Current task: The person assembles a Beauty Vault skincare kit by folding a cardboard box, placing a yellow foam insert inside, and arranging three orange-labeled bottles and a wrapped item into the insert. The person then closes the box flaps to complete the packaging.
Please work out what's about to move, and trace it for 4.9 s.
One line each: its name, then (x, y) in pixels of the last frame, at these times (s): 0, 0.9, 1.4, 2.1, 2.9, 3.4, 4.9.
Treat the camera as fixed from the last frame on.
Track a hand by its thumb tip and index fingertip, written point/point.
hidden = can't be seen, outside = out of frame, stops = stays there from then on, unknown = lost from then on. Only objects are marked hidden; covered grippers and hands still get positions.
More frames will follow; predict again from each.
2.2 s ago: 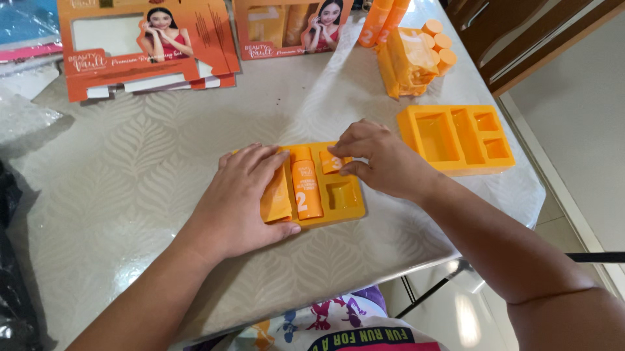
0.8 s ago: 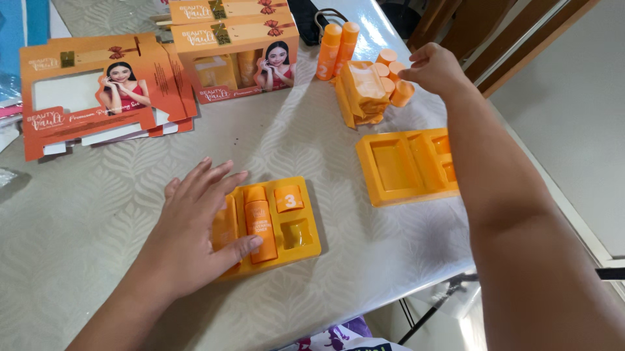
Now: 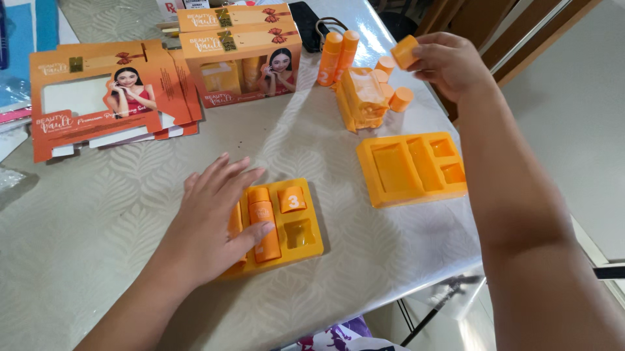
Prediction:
small orange jar labeled 3: (406, 53) (254, 226) (243, 217) (249, 225) (270, 240) (289, 232) (290, 240)
left hand: (268, 227)/(258, 170) (258, 239)/(252, 197) (257, 229)/(246, 189) (258, 244)/(236, 180) (271, 256)/(272, 215) (240, 281)/(217, 199) (235, 280)/(207, 201)
right hand: (419, 49)/(414, 43) (299, 205)/(253, 168) (271, 225)/(280, 174) (281, 234)/(292, 182) (291, 247)/(282, 216) (306, 241)/(294, 215) (304, 251)/(291, 232)

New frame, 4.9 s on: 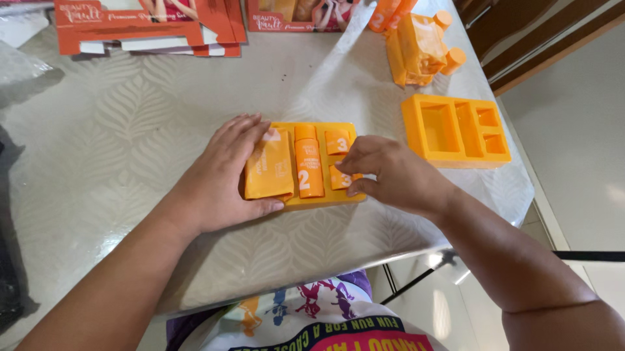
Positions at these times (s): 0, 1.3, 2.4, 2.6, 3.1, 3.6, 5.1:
yellow insert tray: (306, 166) (342, 82) (331, 62) stops
small orange jar labeled 3: (341, 176) hidden (365, 66) (365, 66) (365, 66) hidden hidden
orange bottle labeled 2: (309, 162) (341, 74) (334, 55) (334, 55) (334, 55) hidden hidden
orange wrapped soap packet: (270, 165) (312, 72) (303, 54) (303, 54) (303, 54) hidden hidden
orange Beauty Vault cardboard box: (137, 15) (137, 15) (137, 15) outside outside (200, 34) (271, 89)
left hand: (279, 207)/(262, 123) (314, 118)/(307, 16) outside (117, 17)/outside outside (124, 90)/(123, 40) (192, 70)/(208, 52)
right hand: (351, 191)/(339, 171) (352, 123)/(322, 27) (285, 161)/(259, 113) (276, 165)/(248, 123) (270, 154)/(249, 109) (324, 67)/(312, 47) (398, 61)/(354, 52)

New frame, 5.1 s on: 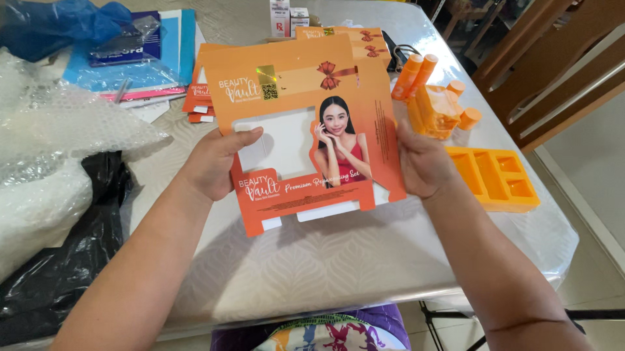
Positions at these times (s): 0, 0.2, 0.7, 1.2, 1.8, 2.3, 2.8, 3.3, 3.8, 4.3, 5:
orange Beauty Vault cardboard box: (308, 137) (306, 142) (307, 138) (280, 132) (280, 128) (332, 98) (318, 111) (309, 123) (307, 125) (296, 125) (297, 134)
left hand: (256, 130)/(266, 120) (259, 127)/(267, 117) (220, 106)/(242, 98) (205, 92)/(242, 105) (191, 70)/(244, 81) (255, 136)/(192, 47) (259, 122)/(236, 80) (250, 142)/(244, 78) (245, 143)/(190, 75) (264, 145)/(238, 89) (251, 133)/(229, 121)
right hand: (402, 120)/(369, 116) (392, 127)/(361, 122) (372, 149)/(348, 142) (387, 139)/(378, 77) (338, 166)/(326, 140) (363, 138)/(372, 95) (361, 152)/(424, 75) (352, 160)/(366, 111) (390, 132)/(362, 104) (373, 146)/(352, 103) (373, 126)/(355, 100)

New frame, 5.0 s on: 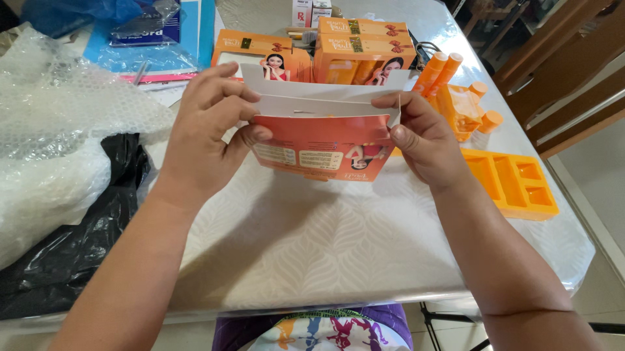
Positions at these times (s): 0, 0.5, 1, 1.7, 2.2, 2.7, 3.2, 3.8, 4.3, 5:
orange Beauty Vault cardboard box: (320, 134) (321, 134) (321, 140) (323, 142) (326, 138) (324, 142) (329, 144) (307, 130) (314, 144) (327, 150)
left hand: (274, 130)/(252, 117) (267, 126)/(247, 128) (276, 146)/(256, 131) (279, 141)/(266, 130) (280, 143)/(271, 118) (276, 150)/(268, 140) (269, 164)/(279, 134) (256, 95)/(237, 77) (316, 62)/(312, 42) (255, 19)/outside
right hand: (398, 128)/(378, 101) (405, 123)/(377, 106) (411, 116)/(379, 111) (381, 121)/(376, 112) (380, 128)/(373, 114) (375, 130)/(374, 116) (384, 141)/(373, 138) (421, 179)/(397, 164) (366, 117)/(372, 42) (382, 135)/(409, 108)

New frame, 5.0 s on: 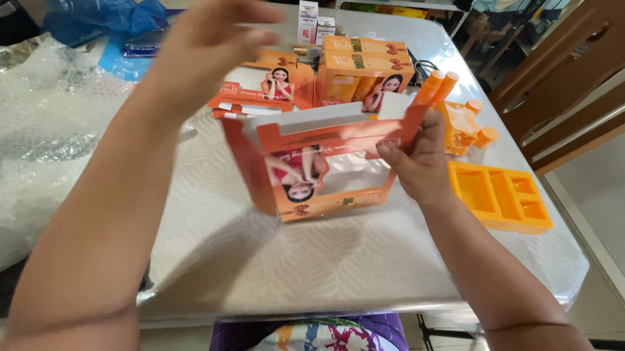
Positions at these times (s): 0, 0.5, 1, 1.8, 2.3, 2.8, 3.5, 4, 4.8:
orange Beauty Vault cardboard box: (327, 161) (330, 175) (328, 180) stops
left hand: (261, 39)/(264, 20) (292, 182)/(242, 126) (284, 198)/(269, 151) (283, 194)/(266, 156) (285, 182)/(263, 147) (285, 190)/(266, 164) (285, 199)/(270, 159) (283, 194)/(283, 166) (283, 197)/(272, 162)
right hand: (380, 147)/(405, 122) (381, 175)/(404, 147) (404, 180)/(400, 168) (405, 197)/(414, 182) (404, 199)/(415, 187) (393, 185)/(391, 159) (399, 166)/(386, 156) (387, 149)/(397, 132) (382, 160)/(393, 134)

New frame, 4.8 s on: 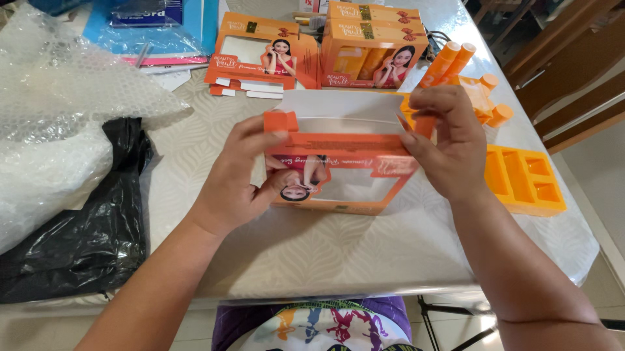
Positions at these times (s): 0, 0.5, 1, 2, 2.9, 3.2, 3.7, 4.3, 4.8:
orange Beauty Vault cardboard box: (339, 158) (341, 157) (341, 160) (351, 131) (320, 129) (330, 151) (330, 153) (331, 142) (335, 138)
left hand: (292, 175)/(282, 137) (293, 177)/(261, 103) (294, 172)/(278, 150) (332, 179)/(302, 157) (284, 107)/(251, 40) (270, 178)/(274, 120) (272, 176)/(265, 123) (270, 130)/(239, 112) (280, 128)/(249, 105)
right hand: (401, 137)/(415, 108) (400, 168)/(401, 142) (402, 156)/(415, 129) (416, 84)/(435, 48) (383, 179)/(368, 111) (412, 172)/(374, 134) (405, 172)/(400, 137) (404, 166)/(422, 122) (399, 131)/(423, 97)

